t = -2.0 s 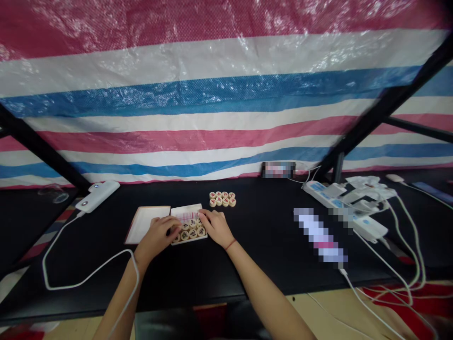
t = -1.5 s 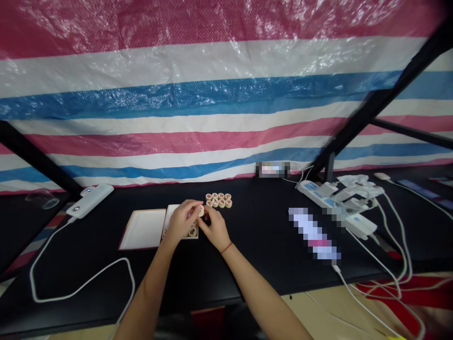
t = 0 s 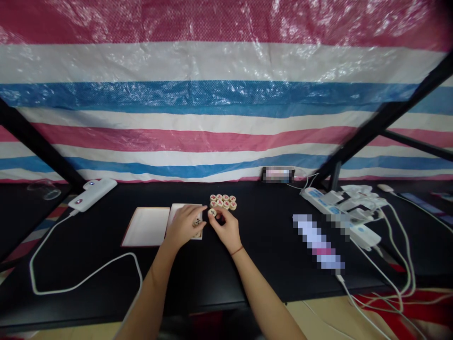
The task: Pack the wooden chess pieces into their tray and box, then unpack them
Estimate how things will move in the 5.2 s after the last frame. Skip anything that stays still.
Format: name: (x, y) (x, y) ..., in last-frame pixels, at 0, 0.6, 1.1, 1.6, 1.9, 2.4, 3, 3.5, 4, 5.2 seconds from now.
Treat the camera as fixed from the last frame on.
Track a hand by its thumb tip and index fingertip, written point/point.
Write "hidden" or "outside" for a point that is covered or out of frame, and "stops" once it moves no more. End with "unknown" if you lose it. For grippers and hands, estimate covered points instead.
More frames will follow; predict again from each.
round wooden chess piece: hidden hidden hidden hidden hidden hidden hidden (171, 214) (223, 212) hidden
round wooden chess piece: hidden hidden hidden hidden hidden hidden hidden hidden (184, 207) (222, 211)
left hand: (200, 217)/(205, 207) (176, 204)/(177, 206) (176, 204)/(176, 205) (175, 208)/(178, 207) (185, 217)/(188, 216) (185, 216)/(187, 218) (180, 219)/(184, 221) (184, 211)/(185, 208) (194, 207)/(193, 204) (195, 211)/(200, 207)
right hand: (212, 215)/(212, 210) (214, 212)/(213, 208) (215, 214)/(213, 211) (199, 228)/(203, 214) (188, 239)/(194, 213) (190, 238)/(194, 216) (191, 235)/(196, 213) (192, 232)/(199, 208) (221, 214)/(220, 210) (222, 213)/(223, 209)

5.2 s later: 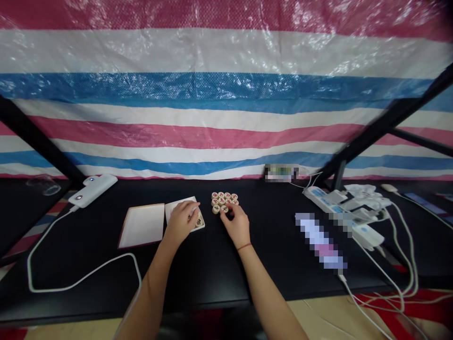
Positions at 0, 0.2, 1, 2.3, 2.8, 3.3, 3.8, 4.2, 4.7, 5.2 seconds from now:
round wooden chess piece: hidden hidden hidden (184, 205) (193, 203) (212, 217) (229, 209) stops
left hand: (197, 209)/(201, 205) (193, 207)/(197, 205) (188, 213)/(187, 217) (191, 203)/(192, 196) (196, 207)/(194, 197) (208, 221)/(214, 215) (204, 218)/(200, 208) (205, 222)/(202, 208) (194, 213)/(193, 214) (202, 211)/(201, 212)
right hand: (224, 210)/(225, 207) (223, 212)/(224, 209) (192, 232)/(198, 207) (232, 212)/(233, 211) (231, 215)/(230, 214) (211, 220)/(212, 216) (231, 213)/(231, 209) (230, 212)/(231, 209) (195, 230)/(199, 215) (204, 222)/(206, 212)

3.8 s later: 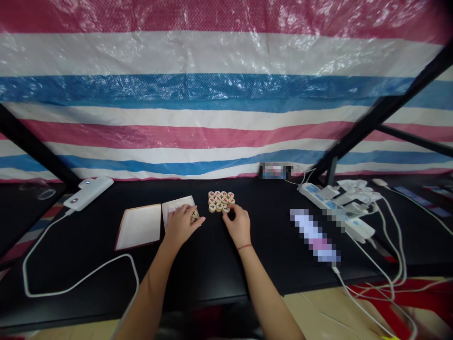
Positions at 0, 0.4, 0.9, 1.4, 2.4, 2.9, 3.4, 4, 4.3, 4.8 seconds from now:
round wooden chess piece: hidden hidden hidden (201, 213) (233, 211) (233, 211) hidden hidden hidden hidden
round wooden chess piece: hidden hidden hidden hidden (210, 214) (238, 205) (233, 209) stops
left hand: (200, 217)/(197, 208) (202, 221)/(199, 207) (191, 212)/(190, 214) (199, 210)/(198, 211) (208, 218)/(210, 213) (210, 217)/(209, 207) (202, 213)/(203, 205) (178, 214)/(180, 210) (181, 234)/(175, 223) (179, 231)/(172, 226)
right hand: (227, 211)/(227, 208) (227, 211)/(227, 208) (192, 229)/(196, 214) (200, 221)/(202, 211) (213, 217)/(214, 211) (235, 208)/(236, 203) (233, 213)/(235, 206) (208, 224)/(207, 213) (186, 234)/(183, 219) (187, 232)/(185, 219)

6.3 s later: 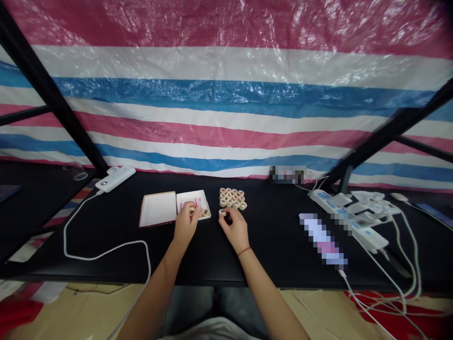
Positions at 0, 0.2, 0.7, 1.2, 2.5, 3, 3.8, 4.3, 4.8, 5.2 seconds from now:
round wooden chess piece: (192, 210) (191, 209) (193, 211) (199, 211) (225, 208) stops
left hand: (197, 207)/(196, 208) (196, 207)/(193, 205) (199, 208)/(197, 208) (204, 210)/(203, 206) (196, 208)/(196, 204) (191, 207)/(194, 206) (191, 206)/(193, 206) (188, 208)/(192, 207) (192, 210)/(192, 208) (192, 214)/(189, 214)
right hand: (222, 215)/(221, 212) (224, 214)/(223, 215) (226, 215)/(223, 213) (226, 214)/(223, 211) (226, 210)/(227, 207) (226, 212)/(224, 209) (225, 213)/(224, 209) (225, 212)/(223, 208) (224, 211)/(223, 207) (215, 218)/(211, 212)

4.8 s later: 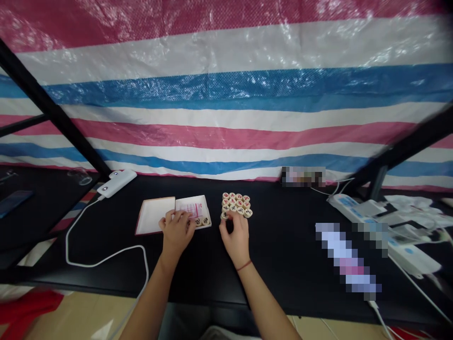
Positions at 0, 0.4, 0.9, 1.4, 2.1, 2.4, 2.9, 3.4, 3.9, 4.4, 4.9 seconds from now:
round wooden chess piece: hidden hidden hidden hidden (223, 221) (233, 221) (232, 221) (232, 221) (232, 221) hidden hidden
round wooden chess piece: hidden hidden hidden hidden (218, 218) (216, 220) (239, 220) (239, 218) (237, 219) stops
left hand: (190, 218)/(191, 216) (190, 223)/(187, 221) (194, 226)/(193, 222) (195, 232)/(198, 224) (220, 220)/(219, 211) (221, 221)/(216, 214) (218, 226)/(218, 217) (203, 227)/(202, 219) stops
right hand: (225, 220)/(224, 215) (215, 228)/(210, 222) (213, 230)/(208, 223) (207, 231)/(206, 222) (225, 228)/(223, 220) (236, 224)/(235, 223) (236, 223)/(234, 216) (239, 218)/(238, 215) (234, 218)/(233, 219) (235, 222)/(232, 221) (235, 222)/(233, 221)

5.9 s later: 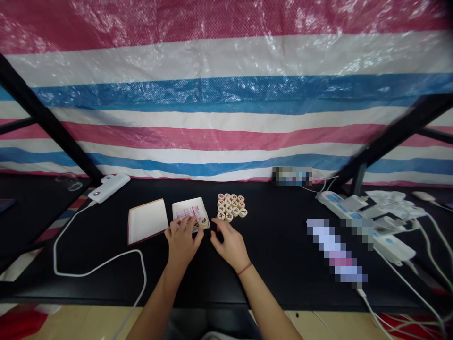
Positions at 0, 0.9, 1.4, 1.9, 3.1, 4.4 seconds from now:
round wooden chess piece: hidden hidden (201, 222) (214, 234) (237, 218) (237, 218)
left hand: (199, 227)/(196, 218) (199, 227)/(202, 219) (204, 225)/(202, 220) (217, 235)/(215, 232) (204, 225)/(205, 223) (216, 228)/(218, 221)
right hand: (216, 231)/(213, 220) (203, 230)/(204, 216) (237, 224)/(239, 218) (221, 235)/(221, 230) (237, 222)/(237, 219) (219, 234)/(218, 224)

